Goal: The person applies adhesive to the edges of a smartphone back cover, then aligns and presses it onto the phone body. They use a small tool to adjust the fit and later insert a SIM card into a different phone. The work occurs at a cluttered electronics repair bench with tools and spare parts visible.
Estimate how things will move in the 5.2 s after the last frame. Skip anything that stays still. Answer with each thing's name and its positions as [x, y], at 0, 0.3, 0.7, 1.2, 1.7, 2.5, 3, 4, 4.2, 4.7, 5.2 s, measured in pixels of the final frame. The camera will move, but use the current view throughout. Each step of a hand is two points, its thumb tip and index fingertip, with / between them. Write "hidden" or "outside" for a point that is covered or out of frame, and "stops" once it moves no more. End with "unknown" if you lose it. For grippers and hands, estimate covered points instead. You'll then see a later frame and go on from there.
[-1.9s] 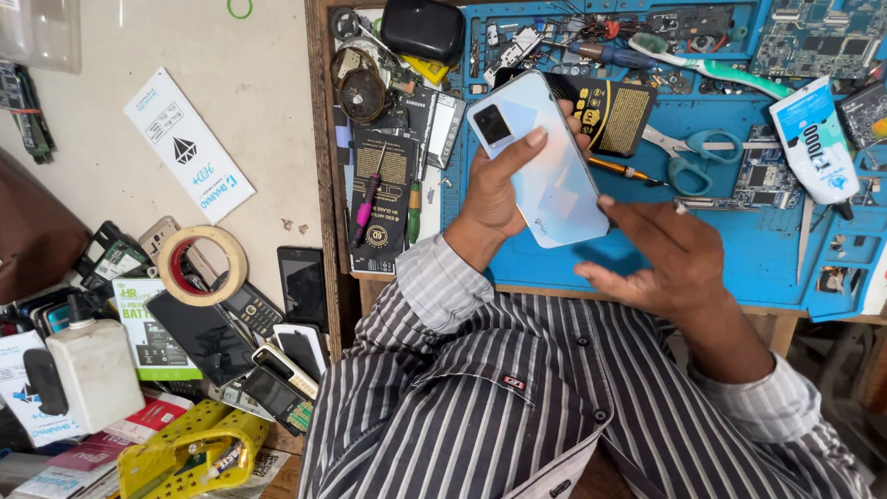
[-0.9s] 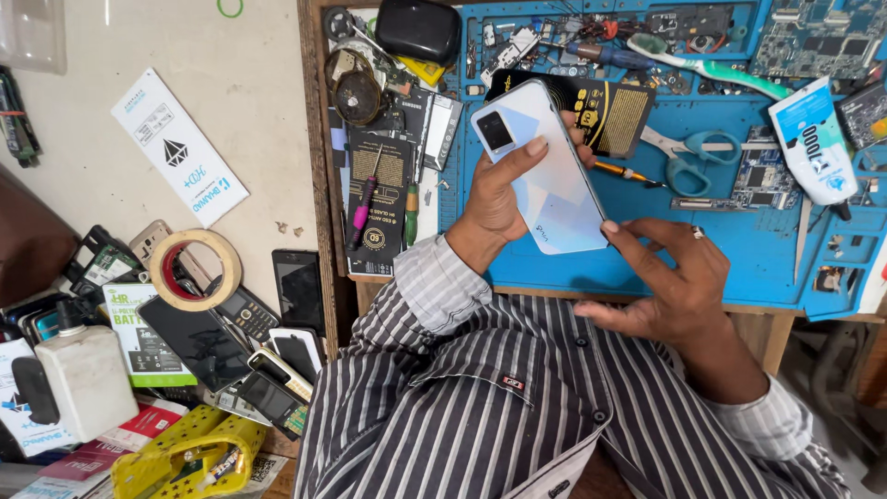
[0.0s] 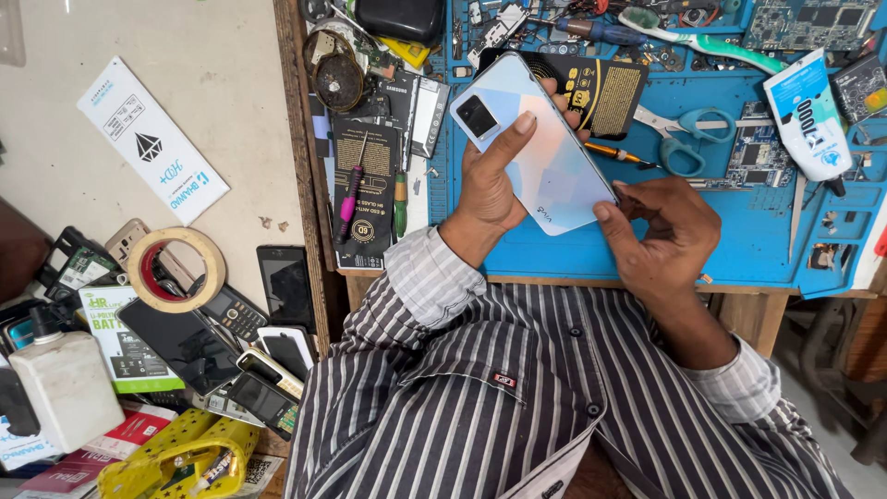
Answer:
light blue smartphone: [532, 144] [543, 134] [542, 126] [547, 136] [544, 138] [601, 118] [551, 162] [538, 137] [540, 140] [555, 122] [554, 117]
left hand: [529, 120]/[551, 84] [544, 110]/[552, 60] [555, 112]/[546, 54] [536, 113]/[554, 73] [523, 99]/[560, 69] [545, 63]/[612, 44] [458, 112]/[568, 76] [517, 103]/[533, 45] [519, 106]/[547, 34] [534, 88]/[552, 22] [535, 84]/[547, 26]
right hand: [600, 204]/[620, 187] [583, 216]/[632, 182] [561, 227]/[574, 236] [561, 238]/[561, 230] [554, 237]/[571, 249] [584, 252]/[618, 254] [519, 269]/[545, 200] [589, 221]/[618, 246] [663, 193]/[698, 183] [620, 185]/[665, 151] [604, 191]/[663, 155]

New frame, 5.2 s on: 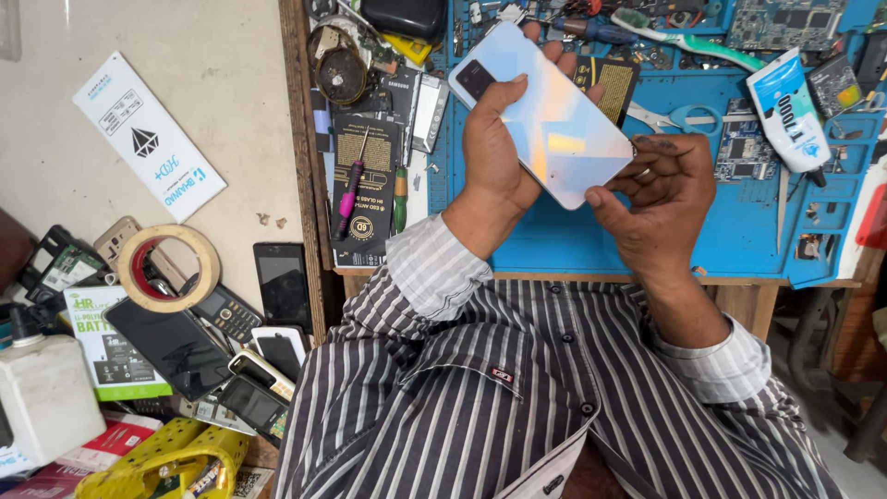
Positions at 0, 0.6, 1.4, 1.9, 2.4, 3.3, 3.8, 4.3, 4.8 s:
light blue smartphone: [541, 115] [538, 110] [531, 107] [536, 108] [571, 192] [584, 200] [602, 165] [574, 148] [572, 145]
left hand: [522, 82]/[533, 29] [524, 84]/[523, 25] [525, 82]/[514, 28] [532, 84]/[531, 26] [589, 179]/[607, 101] [598, 188]/[621, 82] [623, 168]/[630, 123] [590, 137]/[596, 97] [588, 132]/[591, 94]
right hand: [589, 186]/[644, 151] [583, 187]/[632, 136] [578, 186]/[618, 134] [590, 188]/[637, 147] [640, 125]/[651, 102] [651, 136]/[655, 123] [673, 101]/[682, 82] [616, 167]/[639, 92] [619, 145]/[644, 75]

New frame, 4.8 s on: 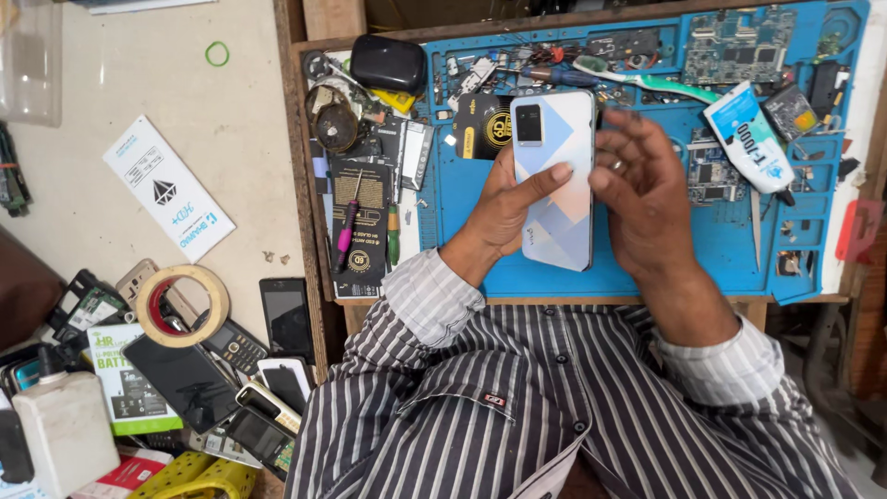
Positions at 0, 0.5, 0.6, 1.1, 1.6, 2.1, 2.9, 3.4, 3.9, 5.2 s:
light blue smartphone: [554, 180] [547, 172] [548, 173] [555, 181] [550, 183] [551, 180] [554, 175] [520, 156] [505, 146] [518, 122]
left hand: [566, 168]/[569, 135] [558, 166]/[571, 140] [559, 168]/[573, 139] [570, 176]/[576, 146] [560, 171]/[573, 148] [565, 178]/[576, 151] [581, 181]/[581, 149] [533, 150]/[536, 124] [528, 137]/[519, 101] [511, 136]/[522, 64]
right hand: [593, 179]/[611, 118] [596, 216]/[606, 198] [596, 215]/[607, 197] [592, 213]/[602, 195] [595, 197]/[589, 183] [591, 200]/[598, 197] [587, 183]/[601, 189] [588, 222]/[586, 196] [577, 204]/[592, 168] [637, 182]/[628, 182]

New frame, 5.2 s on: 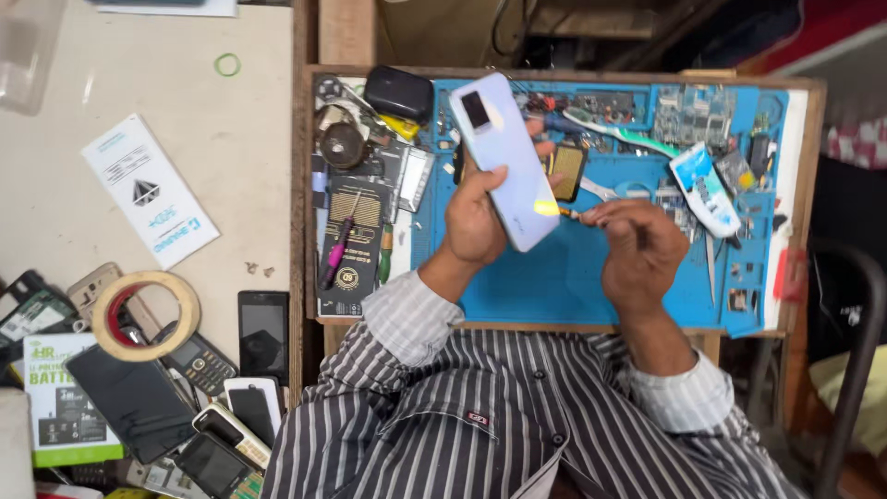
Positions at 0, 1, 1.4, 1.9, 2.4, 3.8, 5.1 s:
light blue smartphone: [506, 161] [508, 171] [512, 163] [507, 166] [505, 171] [507, 180] [566, 184]
left hand: [501, 172]/[508, 113] [503, 180]/[518, 122] [506, 178]/[525, 123] [501, 181]/[519, 125] [498, 184]/[518, 130] [496, 191]/[508, 129] [525, 188]/[519, 161]
right hand: [613, 209]/[603, 212] [641, 174]/[620, 196] [649, 171]/[627, 178] [667, 178]/[638, 204] [623, 173]/[622, 172] [587, 199]/[582, 190] [570, 222]/[574, 201]

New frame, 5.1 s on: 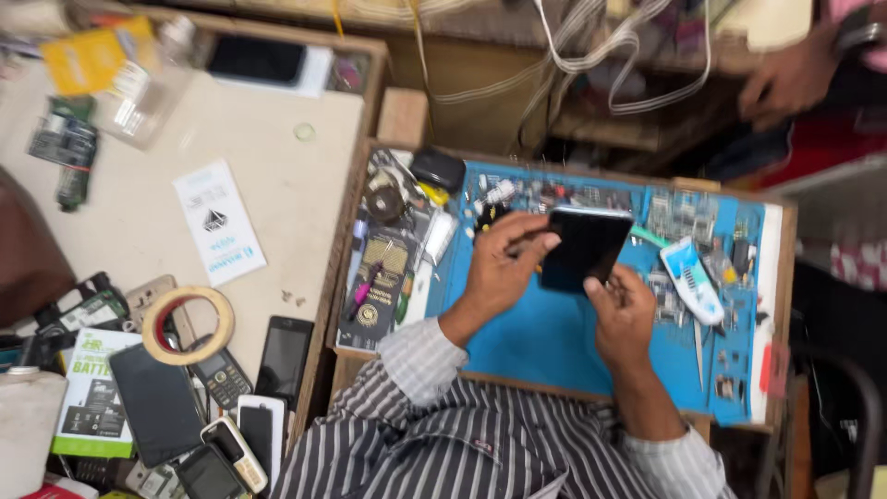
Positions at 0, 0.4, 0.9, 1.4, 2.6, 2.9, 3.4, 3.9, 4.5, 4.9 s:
light blue smartphone: [585, 249] [601, 273] [414, 297] [403, 279] [388, 282] [392, 286] [394, 290] [388, 286] [310, 282] [314, 283]
black and gold screen protector: [496, 219] [496, 219] [496, 219] [481, 232] [459, 278] stops
left hand: [553, 245]/[551, 225] [565, 274]/[566, 253] [401, 294]/[405, 272] [386, 271]/[352, 235] [377, 275]/[381, 263] [380, 280]/[385, 268] [382, 286]/[386, 273] [376, 281]/[381, 268] [291, 284]/[293, 272] [296, 283]/[298, 271]
right hand: [584, 283]/[589, 267] [581, 280]/[585, 269] [535, 291]/[545, 256] [524, 268]/[526, 230] [519, 198]/[510, 189] [549, 260]/[524, 231] [492, 212]/[494, 204] [519, 220]/[520, 218] [501, 250]/[502, 234] [437, 277]/[444, 216]

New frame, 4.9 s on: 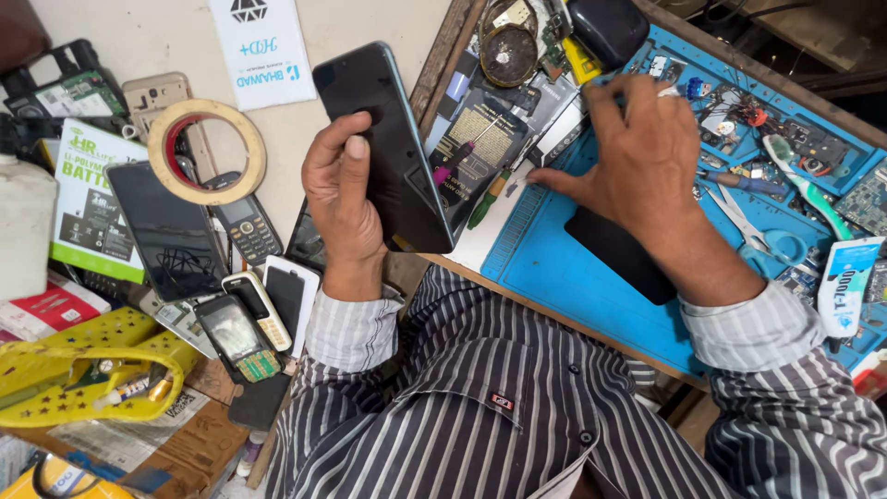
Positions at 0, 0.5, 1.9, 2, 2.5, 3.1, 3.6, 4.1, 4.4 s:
light blue smartphone: [384, 147] [393, 154] [414, 158] [416, 159] [470, 183] [559, 222] [507, 202] [537, 195] [564, 199]
silver phone display panel: [559, 130] [556, 126] [550, 118] [545, 116] [567, 128] [567, 128] [567, 128] hidden hidden
left hand: [360, 141]/[363, 121] [373, 141]/[380, 125] [396, 148]/[403, 128] [397, 147]/[405, 128] [458, 169]/[472, 151] [568, 237]/[566, 220] [521, 212]/[519, 202] [554, 201]/[550, 194] [588, 204]/[584, 196]
right hand: [541, 179]/[596, 98] [543, 167]/[589, 97] [528, 156]/[571, 135] [529, 153]/[556, 134] [703, 187]/[701, 179] [588, 218]/[584, 206] [631, 165]/[635, 152] [593, 151]/[603, 141] [680, 179]/[691, 177]

